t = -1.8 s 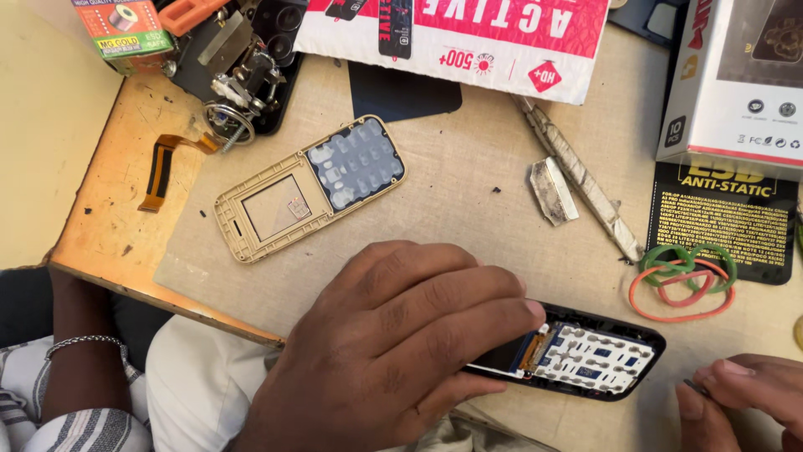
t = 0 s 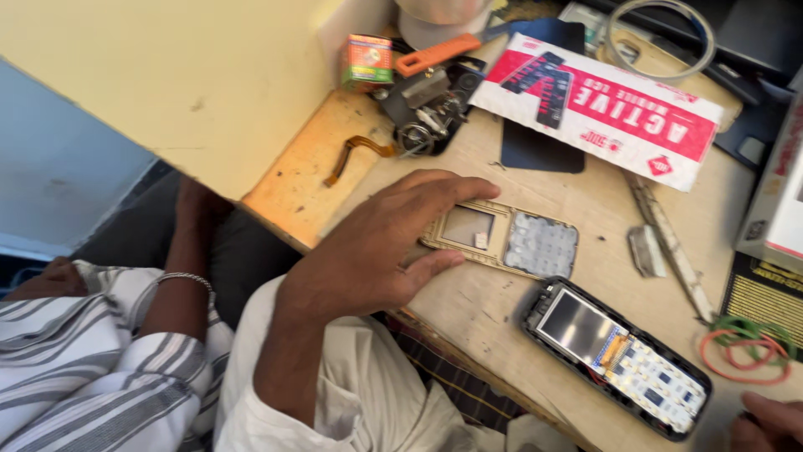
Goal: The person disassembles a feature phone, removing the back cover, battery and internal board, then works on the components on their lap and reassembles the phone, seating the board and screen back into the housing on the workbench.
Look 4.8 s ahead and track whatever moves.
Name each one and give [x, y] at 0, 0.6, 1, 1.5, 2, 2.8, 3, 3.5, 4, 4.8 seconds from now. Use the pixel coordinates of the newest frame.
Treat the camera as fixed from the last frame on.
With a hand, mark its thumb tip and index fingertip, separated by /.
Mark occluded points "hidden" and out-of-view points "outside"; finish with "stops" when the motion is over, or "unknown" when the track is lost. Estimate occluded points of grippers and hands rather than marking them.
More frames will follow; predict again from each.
black feature phone body with exposed screen and board: [615, 358] [615, 358] [615, 358] [615, 358] [615, 369] [644, 366] [643, 369] [660, 390] [741, 367] [690, 378]
gold phone front cover with keypad: [502, 237] [498, 235] hidden hidden hidden [534, 221] stops
small black plastic piece: hidden [740, 437] hidden hidden hidden [613, 407] outside hidden hidden hidden
left hand: [459, 265]/[483, 194] [453, 263]/[475, 197] [526, 361]/[580, 264] [522, 381]/[570, 295] [530, 378]/[573, 312] [538, 355]/[571, 334] [540, 358]/[574, 333] [580, 359]/[642, 328] [737, 360]/[802, 237] [693, 388]/[717, 301]
right hand: [725, 425]/[733, 416] [738, 431]/[736, 408] [744, 434]/[757, 424] [736, 435]/[747, 415] [719, 440]/[718, 427] outside outside/[706, 449] outside/[729, 441] outside/[800, 432] outside

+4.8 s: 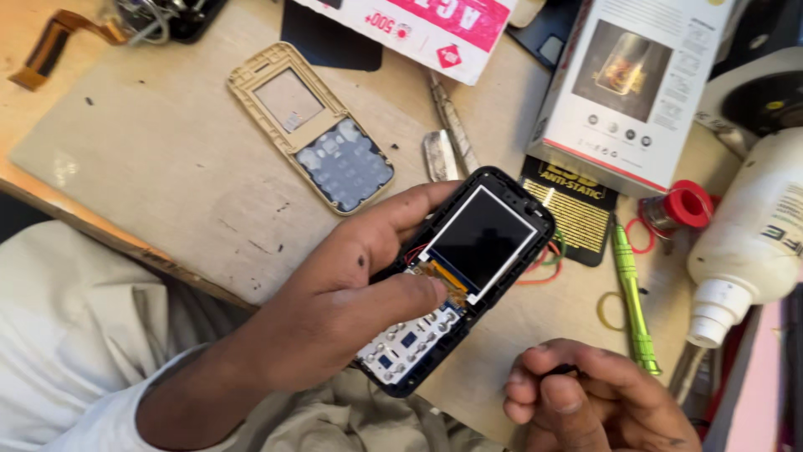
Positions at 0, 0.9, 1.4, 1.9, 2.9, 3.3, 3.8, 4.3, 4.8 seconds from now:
black feature phone body with exposed screen and board: [452, 281] [458, 290] [464, 292] [468, 307] [477, 305] stops
small black plastic piece: hidden [559, 355] [553, 374] [513, 354] hidden hidden hidden hidden hidden
left hand: [442, 290]/[483, 202] [447, 299]/[506, 224] [454, 299]/[509, 231] [457, 323]/[487, 196] [447, 352]/[503, 198] [450, 362]/[506, 205] [439, 352]/[505, 213] stops
right hand: [568, 389]/[584, 355] [582, 370]/[585, 351] [571, 372]/[574, 355] [528, 366]/[535, 335] [516, 362]/[533, 341] [511, 363]/[532, 340] [508, 364]/[534, 341] [518, 366]/[540, 335] [514, 363]/[537, 344]

